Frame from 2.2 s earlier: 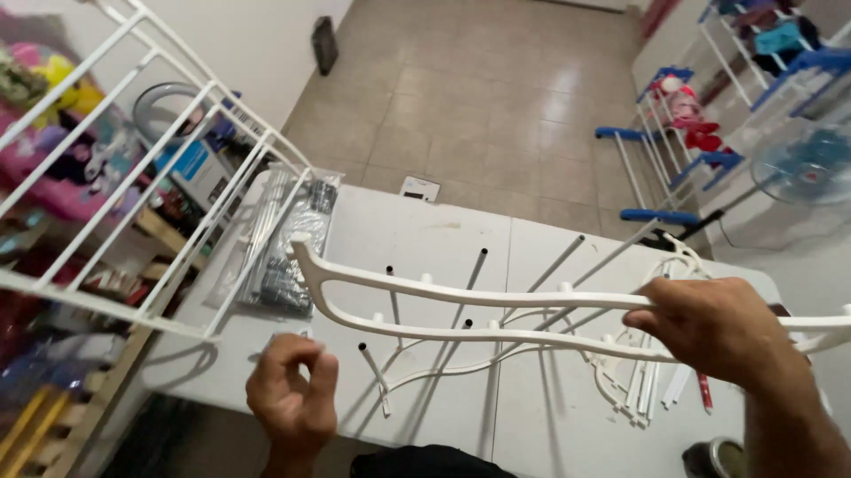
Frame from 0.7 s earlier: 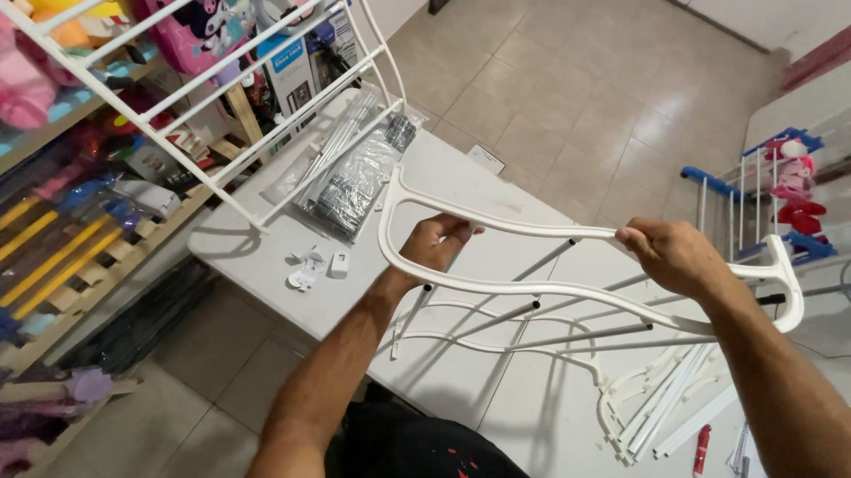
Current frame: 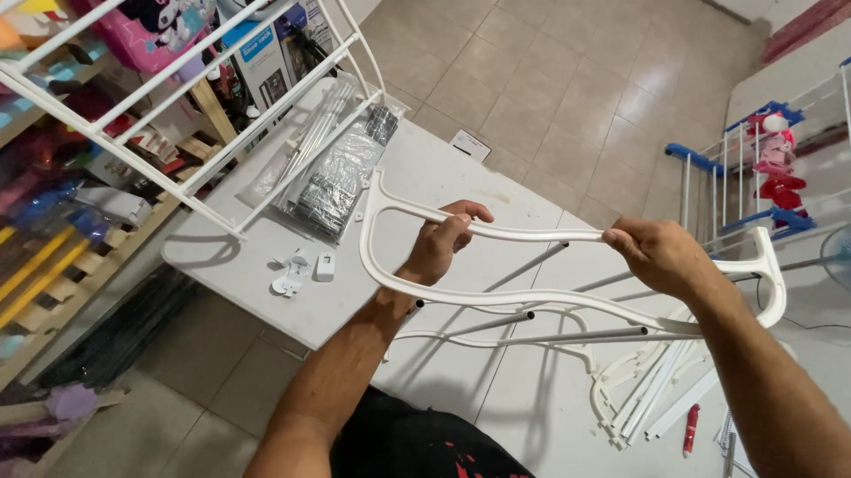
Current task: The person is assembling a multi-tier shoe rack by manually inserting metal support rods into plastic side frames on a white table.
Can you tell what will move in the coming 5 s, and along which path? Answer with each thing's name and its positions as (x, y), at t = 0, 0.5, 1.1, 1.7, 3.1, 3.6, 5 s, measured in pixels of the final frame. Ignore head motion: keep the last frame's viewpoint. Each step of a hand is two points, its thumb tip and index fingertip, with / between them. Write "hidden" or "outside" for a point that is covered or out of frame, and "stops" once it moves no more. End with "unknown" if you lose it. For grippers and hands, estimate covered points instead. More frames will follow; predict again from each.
white side frame with metal rods: (495, 319) (497, 319) (503, 320) (495, 324) (501, 316) (504, 317) (518, 313)
left hand: (462, 221)/(487, 228) (396, 300)/(423, 281) (422, 306)/(433, 292) (414, 300)/(432, 293) (513, 271)/(523, 250) (552, 255)/(560, 258) (512, 321)/(518, 318)
right hand: (604, 234)/(611, 250) (602, 230)/(608, 239) (456, 315)/(441, 293) (459, 317)/(441, 293) (583, 258)/(581, 234) (574, 252)/(561, 237) (536, 321)/(532, 302)

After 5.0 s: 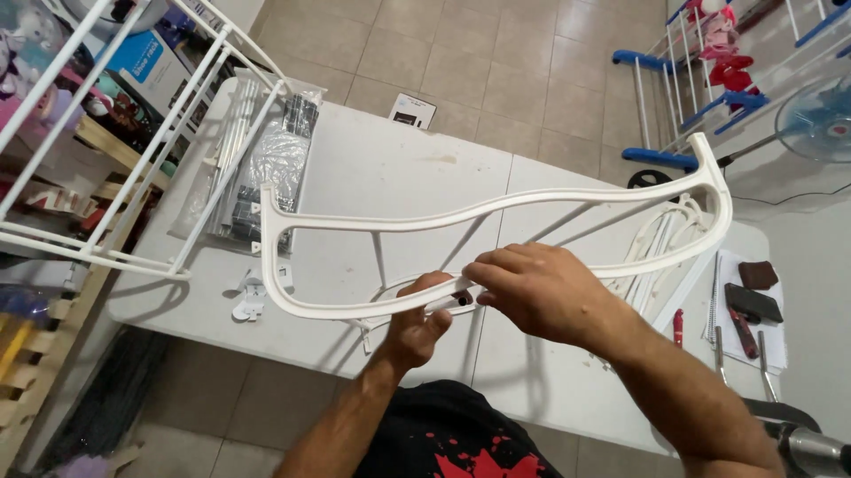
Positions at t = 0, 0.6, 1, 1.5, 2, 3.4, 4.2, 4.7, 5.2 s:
white wavy plastic side frame: (495, 236) (495, 237) (494, 233) (497, 233) (485, 232) (480, 202) (469, 229) (472, 204) (465, 206)
white side frame with metal rods: (465, 285) (458, 286) (455, 285) (458, 285) (464, 281) (467, 259) stops
left hand: (453, 301)/(463, 294) (461, 290)/(470, 294) (466, 275)/(475, 282) (466, 279)/(478, 285) (456, 264)/(468, 269) (541, 258)/(539, 278) (565, 229)/(577, 200) (587, 207)/(588, 233) (598, 202)/(586, 231)
right hand: (478, 294)/(469, 276) (469, 285)/(462, 278) (467, 278)/(462, 277) (469, 277)/(465, 276) (552, 271)/(551, 236) (568, 270)/(569, 264) (606, 236)/(611, 205) (604, 215)/(596, 202) (605, 214)/(597, 211)

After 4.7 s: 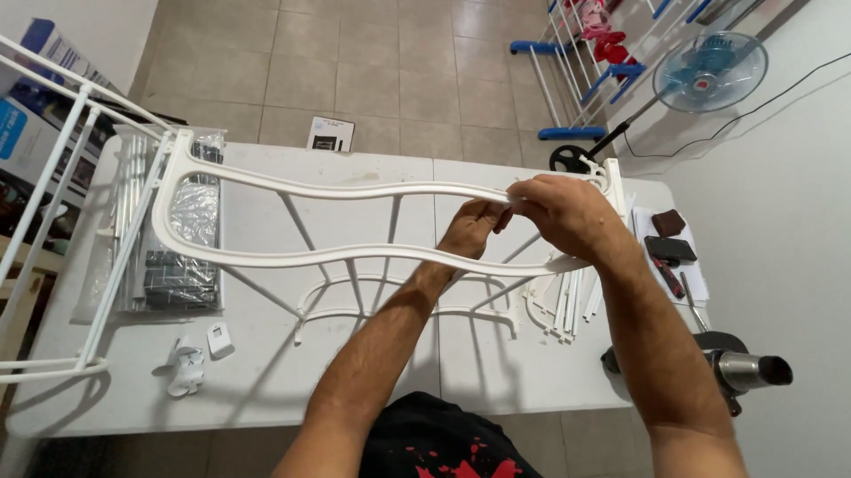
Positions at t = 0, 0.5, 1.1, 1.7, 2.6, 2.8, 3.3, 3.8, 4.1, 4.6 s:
white wavy plastic side frame: (394, 220) (386, 225) (377, 229) (366, 227) (354, 218) (352, 218) (350, 198) (347, 205) (354, 191) (362, 223)
left hand: (501, 201)/(509, 224) (509, 194)/(505, 223) (494, 206)/(512, 205) (515, 260)/(524, 235) (570, 198)/(565, 218) (571, 204)/(573, 220) (566, 200)/(572, 214) (588, 205)/(576, 229) (584, 214)/(590, 202) (536, 305)/(543, 308)
right hand: (516, 206)/(506, 195) (515, 206)/(507, 204) (543, 209)/(549, 188) (591, 180)/(596, 162) (582, 162)/(585, 154) (584, 161)/(585, 152) (582, 159)/(581, 152) (580, 172)/(584, 168) (576, 179)/(581, 174) (517, 310)/(517, 291)

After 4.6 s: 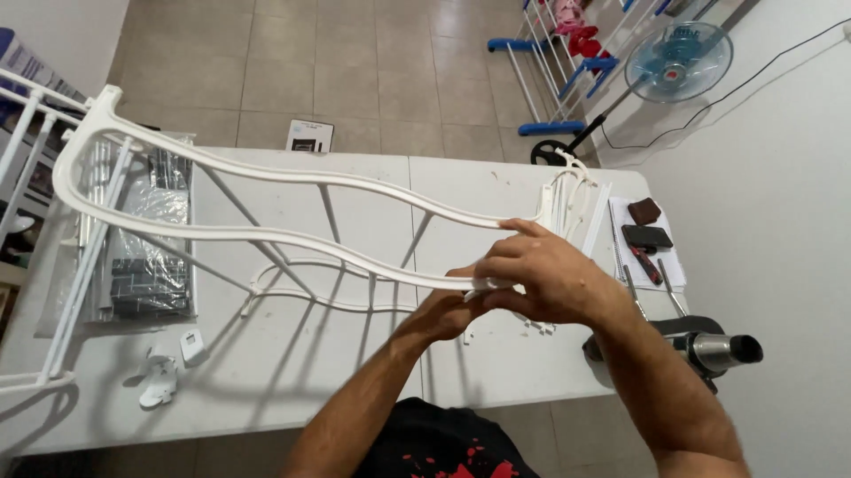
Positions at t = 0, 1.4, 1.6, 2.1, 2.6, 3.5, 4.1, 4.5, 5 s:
white wavy plastic side frame: (319, 212) (328, 173) (332, 171) (335, 167) (341, 161) (334, 174) (340, 179) (350, 199) (423, 193)
white side frame with metal rods: (350, 268) (348, 259) (349, 258) (349, 257) (351, 257) (346, 260) (366, 259) (356, 273) (415, 283)
left hand: (499, 289)/(508, 292) (490, 270)/(502, 261) (489, 268)/(504, 254) (493, 268)/(508, 256) (496, 266)/(512, 253) (496, 250)/(497, 279) (487, 257)/(499, 260) (320, 293)/(326, 284) (397, 221)/(378, 187)
right hand: (481, 295)/(481, 275) (498, 257)/(493, 244) (499, 256)/(495, 244) (503, 256)/(499, 243) (505, 251)/(501, 239) (504, 268)/(497, 247) (481, 283)/(489, 259) (456, 278)/(477, 279) (544, 301)/(549, 309)

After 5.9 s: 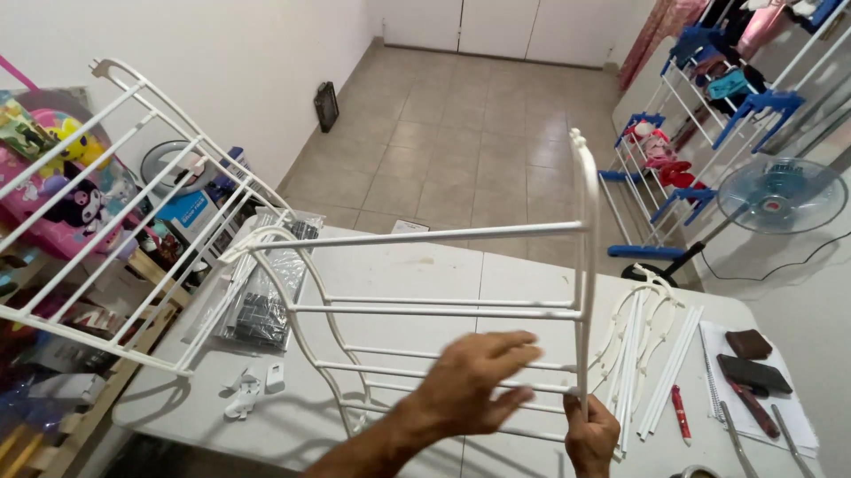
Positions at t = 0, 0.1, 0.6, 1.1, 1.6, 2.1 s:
white wavy plastic side frame: (584, 285) (603, 291) (605, 317) (593, 329) (601, 293) (475, 191)
white side frame with metal rods: (412, 339) (417, 342) (432, 329) (396, 323) (397, 301) (421, 290)
left hand: (526, 385)/(529, 341) (430, 338)/(424, 310) (268, 285)/(269, 277) (287, 245)/(297, 248) (282, 249)/(287, 237) (339, 338)/(341, 333)
right hand: (572, 392)/(574, 415) (568, 402)/(573, 432) (550, 411)/(547, 432) (539, 422)/(532, 425) (559, 376)/(559, 387) (518, 251)/(534, 260)

